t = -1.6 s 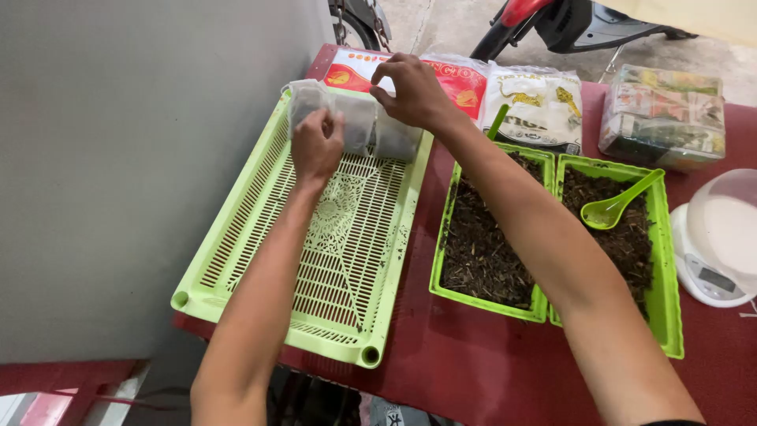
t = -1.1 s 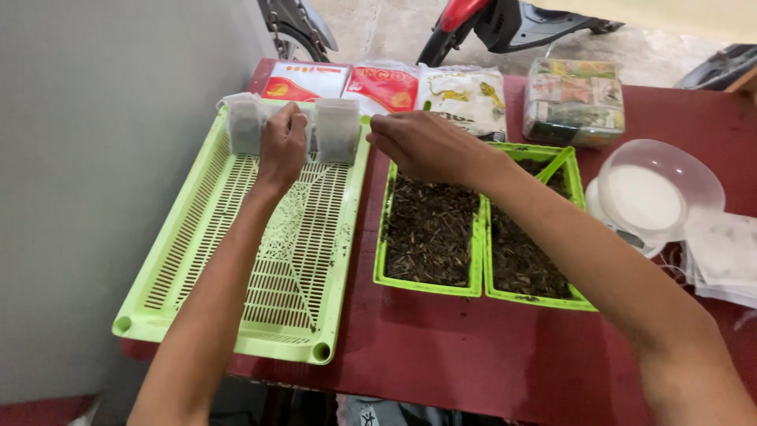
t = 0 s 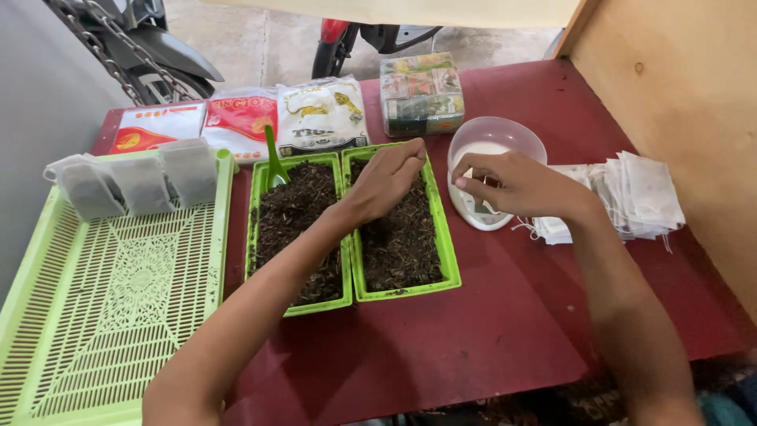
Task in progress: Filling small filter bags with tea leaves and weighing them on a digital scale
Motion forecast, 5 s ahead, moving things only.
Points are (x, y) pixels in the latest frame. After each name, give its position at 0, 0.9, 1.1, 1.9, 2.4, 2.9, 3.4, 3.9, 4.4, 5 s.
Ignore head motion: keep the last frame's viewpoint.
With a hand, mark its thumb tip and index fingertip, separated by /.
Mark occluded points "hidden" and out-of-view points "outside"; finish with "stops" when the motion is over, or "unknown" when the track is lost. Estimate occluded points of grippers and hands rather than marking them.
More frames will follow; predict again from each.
white drawstring filter bag: hidden (586, 199) (586, 199) (586, 199) (601, 196) (598, 188) (584, 169) (524, 161) (446, 135) (404, 127)
left hand: (416, 154)/(424, 167) (543, 179)/(545, 179) (557, 184)/(561, 189) (570, 238)/(562, 220) (567, 217)/(570, 215) (569, 204)/(573, 200) (571, 159)/(562, 166) (503, 144)/(506, 143) (432, 128)/(433, 125) (404, 118)/(405, 123)
right hand: (460, 182)/(463, 190) (557, 163)/(554, 164) (574, 167)/(568, 166) (599, 213)/(602, 211) (593, 222)/(589, 207) (591, 206)/(597, 193) (577, 165)/(589, 161) (537, 146)/(543, 127) (493, 132)/(495, 101) (435, 122)/(434, 91)

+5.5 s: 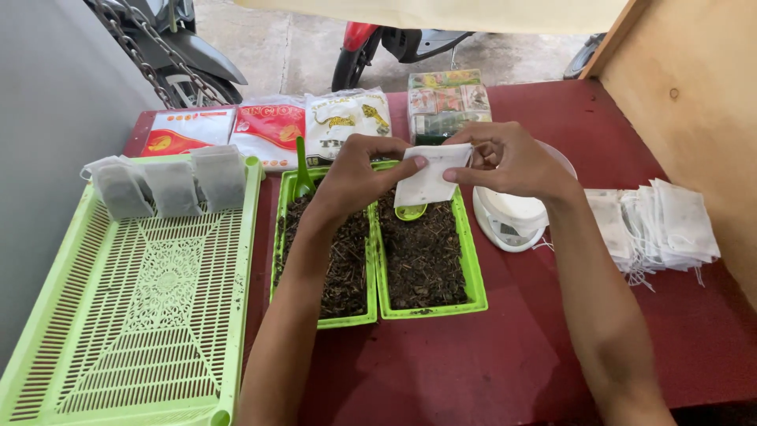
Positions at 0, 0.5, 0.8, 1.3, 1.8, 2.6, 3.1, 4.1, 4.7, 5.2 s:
white drawstring filter bag: (431, 174) (428, 175) (427, 162) (425, 158) (426, 162) (424, 175) (421, 179) (424, 160) (422, 176) (418, 161)
left hand: (424, 159)/(426, 155) (421, 162)/(426, 156) (404, 150)/(402, 123) (421, 148)/(421, 136) (415, 151)/(410, 125) (424, 155)/(416, 141) (420, 158)/(415, 145) (400, 150)/(401, 136) (417, 168)/(425, 155) (404, 155)/(411, 148)
right hand: (451, 176)/(446, 154) (446, 164)/(445, 155) (442, 147)/(442, 140) (430, 145)/(428, 134) (428, 177)/(418, 146) (428, 157)/(428, 139) (425, 157)/(421, 144) (448, 136)/(450, 124) (430, 161)/(429, 151) (452, 140)/(445, 139)

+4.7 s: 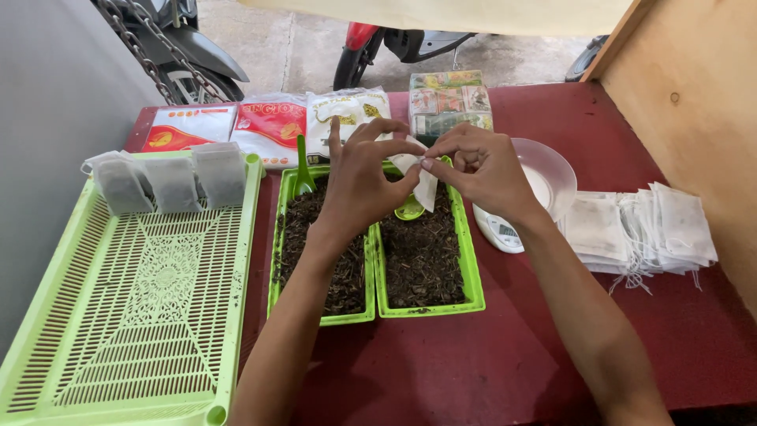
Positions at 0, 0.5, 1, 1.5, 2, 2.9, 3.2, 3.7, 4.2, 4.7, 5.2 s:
white drawstring filter bag: (422, 178) (418, 163) (419, 171) (398, 156) (414, 161) (432, 141) (420, 144) (424, 161) (419, 173) (422, 160) (413, 167)
left hand: (417, 169)/(426, 156) (405, 156)/(412, 149) (407, 156)/(411, 151) (382, 134)/(380, 132) (397, 158)/(402, 150) (406, 140)/(391, 139) (418, 149)/(400, 129) (417, 140)/(407, 126) (420, 149)/(415, 139) (396, 140)/(400, 128) (396, 148)/(397, 135)
right hand: (430, 162)/(429, 153) (452, 142)/(445, 141) (434, 154)/(435, 157) (421, 191)/(424, 180) (433, 173)/(436, 167) (444, 132)/(456, 125) (430, 143)/(443, 137) (421, 165)/(429, 156) (431, 151)/(447, 127) (447, 135)/(469, 120) (435, 154)/(441, 145)

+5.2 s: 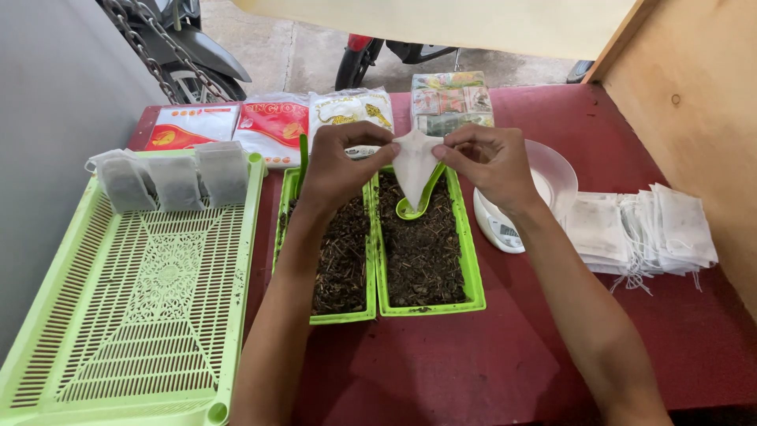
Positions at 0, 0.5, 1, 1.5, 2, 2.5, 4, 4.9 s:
white drawstring filter bag: (414, 166) (410, 157) (394, 158) stops
green plastic spoon: (420, 200) (420, 200) (422, 195) (413, 201) (459, 207) (456, 231) (444, 225) (455, 211)
left hand: (398, 146)/(398, 134) (397, 148)/(396, 135) (380, 149)/(382, 134) (375, 144)/(378, 131) (386, 143)/(386, 132) stops
right hand: (436, 153)/(442, 144) (438, 144)/(442, 136) (436, 181)/(442, 162) (423, 196)/(419, 187) (472, 193)/(471, 194) (461, 220)/(463, 228) (451, 218)/(443, 219) (460, 191)/(454, 204)

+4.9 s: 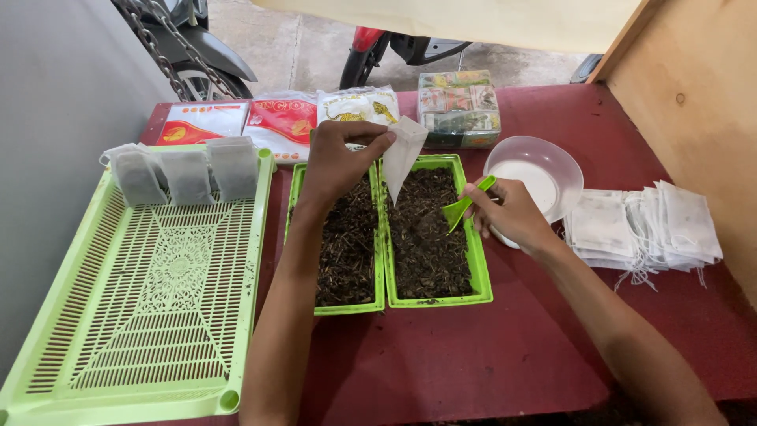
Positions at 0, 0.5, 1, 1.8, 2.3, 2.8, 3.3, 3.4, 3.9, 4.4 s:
white drawstring filter bag: (402, 154) (401, 154) (394, 150) (385, 157) (401, 165) (418, 177) (420, 185) (420, 186) (430, 194) (425, 185)
green plastic spoon: (462, 206) (444, 212) (432, 199) (457, 146) (488, 130) (482, 140) (470, 147) (466, 149) (458, 158) (442, 164)
left hand: (393, 139)/(392, 128) (392, 139)/(391, 128) (384, 134)/(384, 123) (383, 144)/(379, 131) (397, 146)/(399, 139) (416, 162)/(420, 155) (425, 167)/(428, 161) (425, 166)/(429, 162) (435, 175)/(439, 169) (429, 169)/(430, 165)
right hand: (468, 188)/(461, 201) (457, 187)/(454, 197) (447, 176)/(445, 186) (468, 122)/(471, 132) (508, 104)/(507, 115) (501, 113)/(496, 127) (483, 122)/(480, 134) (479, 126)/(476, 138) (464, 139)/(462, 152) (441, 168)/(435, 157)

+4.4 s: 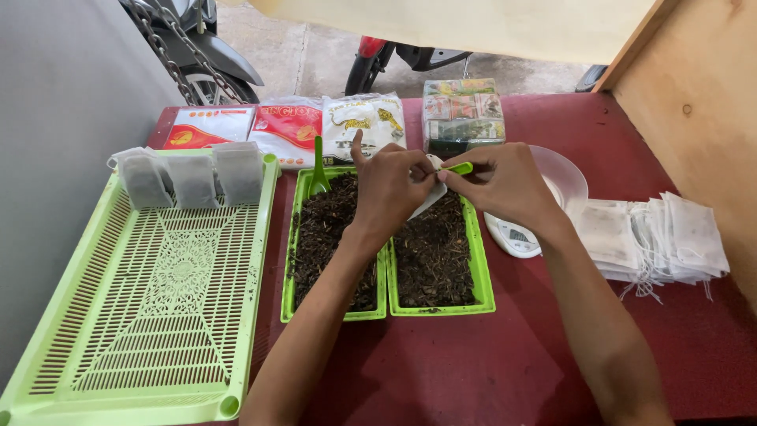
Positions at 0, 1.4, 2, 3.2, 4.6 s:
white drawstring filter bag: (429, 193) (431, 183) (419, 177) (377, 147) (382, 149)
green plastic spoon: (447, 173) (442, 155) (462, 134) (438, 190) (427, 224)
left hand: (434, 176)/(435, 173) (430, 163)/(430, 162) (417, 153)/(419, 151) (375, 133)/(378, 124) (379, 138)/(382, 131)
right hand: (446, 177)/(440, 165) (448, 156)/(447, 153) (478, 127)/(476, 124) (450, 187)/(435, 180) (441, 223)/(425, 227)

